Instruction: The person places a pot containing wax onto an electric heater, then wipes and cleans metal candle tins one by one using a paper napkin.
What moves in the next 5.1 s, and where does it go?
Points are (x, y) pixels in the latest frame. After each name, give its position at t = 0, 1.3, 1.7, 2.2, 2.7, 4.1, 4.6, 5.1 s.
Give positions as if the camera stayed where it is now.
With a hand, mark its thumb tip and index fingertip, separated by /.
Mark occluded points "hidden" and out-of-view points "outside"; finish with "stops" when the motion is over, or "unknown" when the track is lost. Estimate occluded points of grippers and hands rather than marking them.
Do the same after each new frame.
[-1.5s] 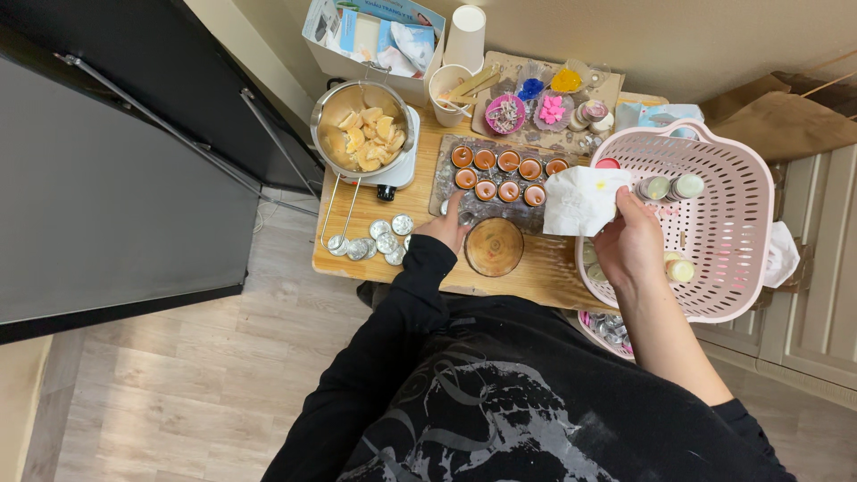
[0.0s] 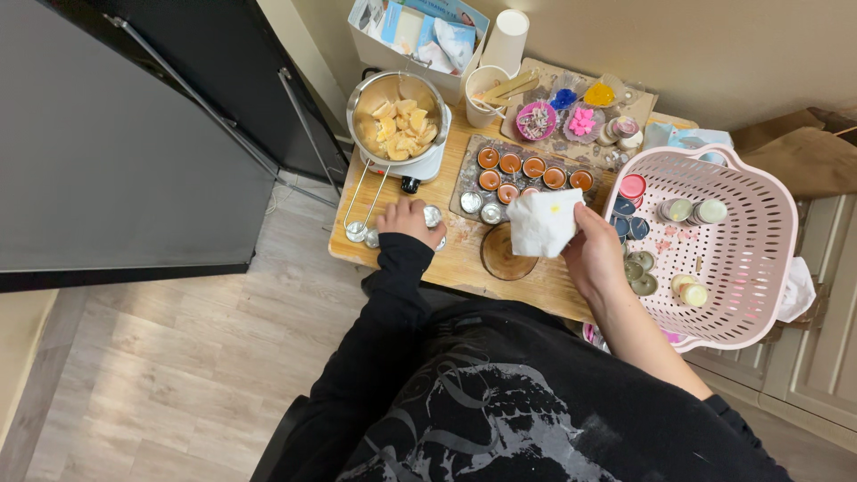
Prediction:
white paper napkin: (542, 222) (592, 234) (562, 225) (545, 228) (537, 224) (539, 222) (557, 271) (582, 246)
small metal candle tin: (431, 216) (546, 217) (543, 227) (539, 229) (531, 225) (530, 227) (526, 235) (536, 215)
left hand: (441, 224)/(421, 208) (560, 244)/(572, 202) (569, 246)/(565, 210) (556, 245)/(554, 221) (547, 243)/(548, 220) (541, 252)/(544, 225) (537, 232)/(538, 216) (551, 221)/(546, 198)
right hand: (582, 205)/(560, 201) (587, 241)/(589, 221) (567, 242)/(568, 228) (547, 253)/(540, 242) (536, 246)/(532, 229) (564, 250)/(541, 221) (537, 238)/(526, 244) (583, 217)/(558, 215)

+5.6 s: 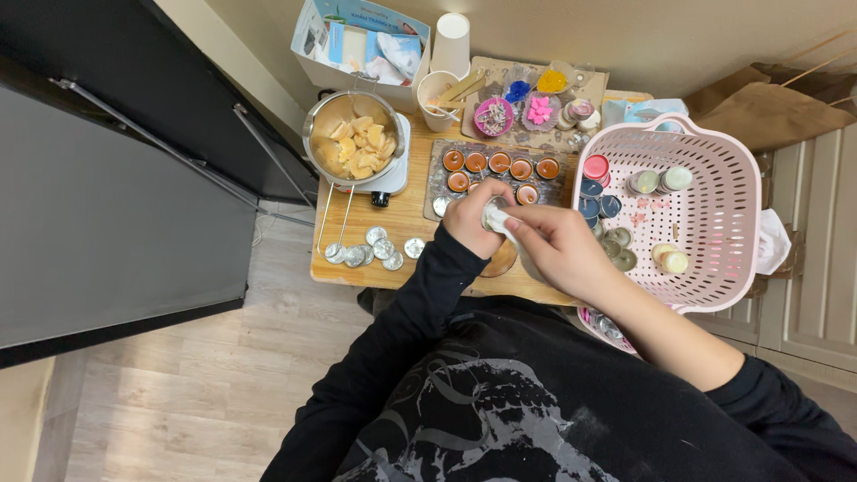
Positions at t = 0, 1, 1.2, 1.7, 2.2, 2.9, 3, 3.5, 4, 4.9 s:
white paper napkin: (506, 228) (569, 233) (565, 240) (493, 260) (498, 267) (506, 263) (508, 261) (549, 267) (621, 264) (559, 245)
left hand: (515, 218)/(508, 199) (486, 229)/(478, 196) (494, 234)/(486, 204) (474, 230)/(481, 195) (490, 236)/(489, 201) (483, 230)/(478, 201) (485, 230)/(478, 203) (541, 184)/(546, 165) (646, 189)/(650, 166) (481, 218)/(479, 208)
right hand: (514, 226)/(505, 224) (575, 204)/(555, 204) (569, 212)/(555, 209) (492, 250)/(494, 247) (502, 263)/(505, 263) (509, 244)/(503, 240) (512, 239)/(506, 237) (561, 245)/(549, 246) (645, 247)/(631, 242) (573, 226)/(565, 219)

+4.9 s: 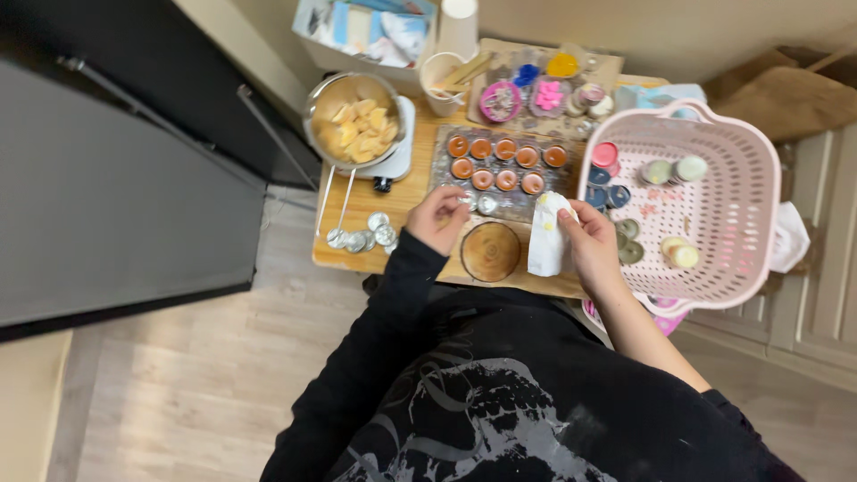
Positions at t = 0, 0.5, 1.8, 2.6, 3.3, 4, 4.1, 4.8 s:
white paper napkin: (548, 233) (493, 236) (502, 237) (502, 231) (494, 230) (512, 233) (510, 236) (485, 217)
small metal candle tin: (384, 234) (375, 242) (481, 237) (488, 229) (485, 216) stops
left hand: (466, 208)/(465, 197) (379, 253)/(362, 232) (501, 256)/(495, 202) (511, 247)/(500, 215) (512, 230)/(500, 204) (510, 237)/(504, 210) (513, 236)/(505, 210) (507, 235)/(495, 207)
right hand: (562, 213)/(553, 206) (500, 212)/(490, 207) (494, 224)/(495, 209) (496, 238)/(494, 218) (485, 233)/(476, 219) (498, 246)/(499, 238) (496, 244)/(496, 233) (487, 224)/(489, 215)

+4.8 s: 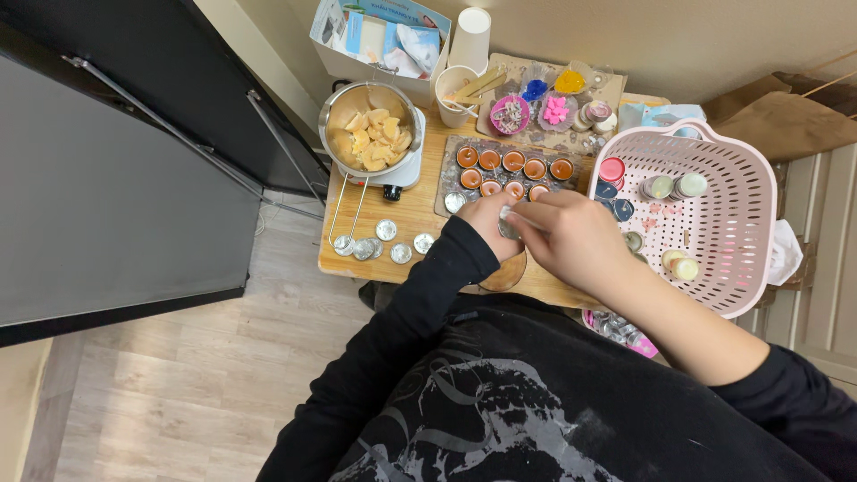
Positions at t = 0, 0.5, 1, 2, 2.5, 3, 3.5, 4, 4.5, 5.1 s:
white paper napkin: (512, 217) (508, 256) (528, 222) (517, 206) (522, 187) (514, 177) (511, 185) (521, 177) (526, 203) (567, 212)
small metal candle tin: (509, 222) (493, 216) (495, 215) (489, 211) (491, 214) (490, 214) (486, 218) (493, 220) (501, 223) (500, 216)
left hand: (526, 239)/(516, 210) (507, 225)/(499, 204) (517, 229)/(505, 204) (503, 211)/(494, 189) (507, 219)/(498, 193) (512, 227)/(505, 202) (511, 239)/(504, 214) (515, 237)/(510, 211) (522, 224)/(520, 188) (526, 226)/(520, 208)
right hand: (514, 224)/(515, 215) (507, 238)/(485, 213) (532, 260)/(505, 209) (515, 255)/(483, 205) (515, 257)/(495, 198) (527, 251)/(491, 208) (536, 251)/(489, 215) (539, 254)/(498, 204) (521, 245)/(496, 234) (606, 203)/(593, 202)

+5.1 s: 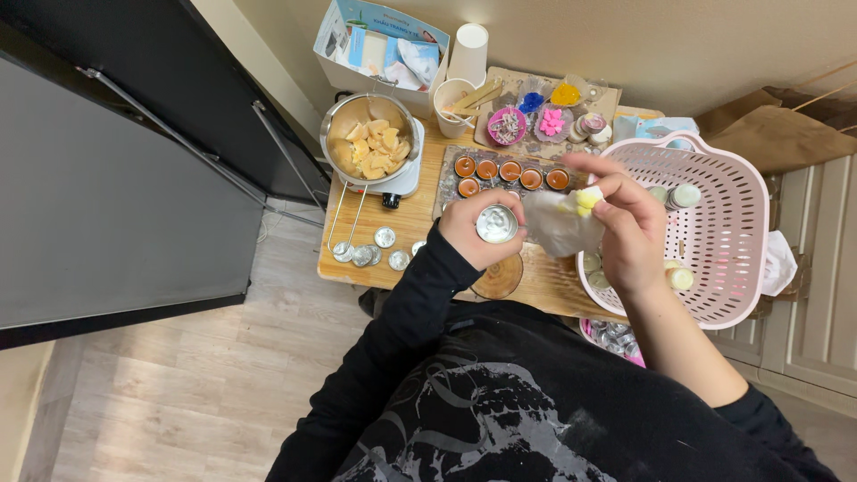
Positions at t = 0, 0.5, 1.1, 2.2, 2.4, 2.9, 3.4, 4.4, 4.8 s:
white paper napkin: (562, 220) (569, 221) (519, 227) (532, 277) (534, 267) (536, 257) (557, 255) (615, 264) (592, 259)
small metal candle tin: (497, 224) (499, 235) (507, 239) (499, 242) (498, 227) (490, 227) (482, 214) (525, 231) (523, 229)
left hand: (523, 234)/(517, 216) (522, 241)/(516, 224) (520, 239)/(523, 221) (504, 235)/(507, 218) (513, 229)/(503, 211) (513, 222)/(498, 200) (504, 221)/(495, 197) (521, 243)/(524, 213) (512, 224)/(525, 203)
right hand: (601, 211)/(588, 209) (563, 222)/(556, 215) (535, 259)/(516, 242) (508, 253)/(490, 250) (518, 236)/(509, 238) (521, 227)/(524, 242) (547, 227)/(536, 227) (611, 236)/(608, 247) (613, 237)/(597, 220)

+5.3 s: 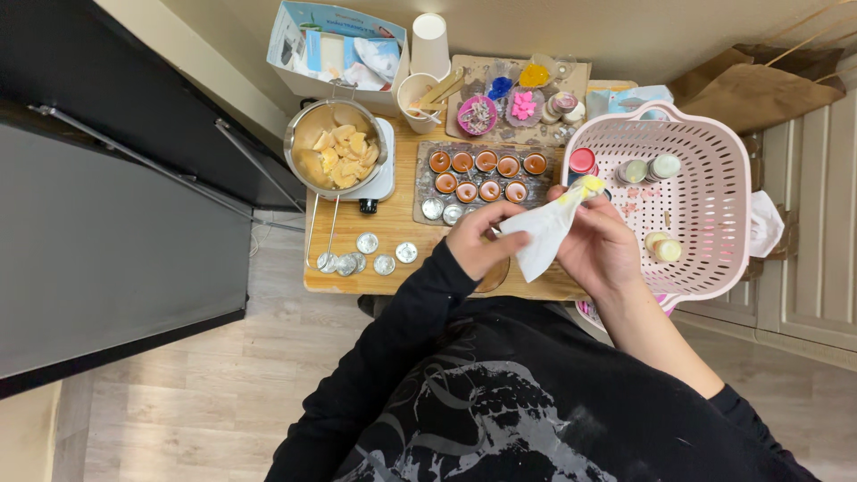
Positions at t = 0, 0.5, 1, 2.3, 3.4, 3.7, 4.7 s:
white paper napkin: (546, 228) (513, 216) (521, 241) (462, 243) (449, 238) (456, 236) (520, 226)
small metal candle tin: (367, 242) (367, 242) (367, 242) (367, 242) (367, 248) (373, 244) (467, 221)
left hand: (517, 235)/(524, 225) (486, 224)/(482, 199) (493, 227)/(500, 214) (439, 232)/(450, 230) (380, 259)/(353, 247) (383, 254)/(364, 243) (499, 241)/(484, 209)
right hand: (583, 209)/(564, 189) (543, 208)/(537, 183) (542, 219)/(543, 192) (457, 261)/(449, 235) (442, 233)/(438, 227) (448, 230)/(444, 226) (505, 227)/(500, 209)

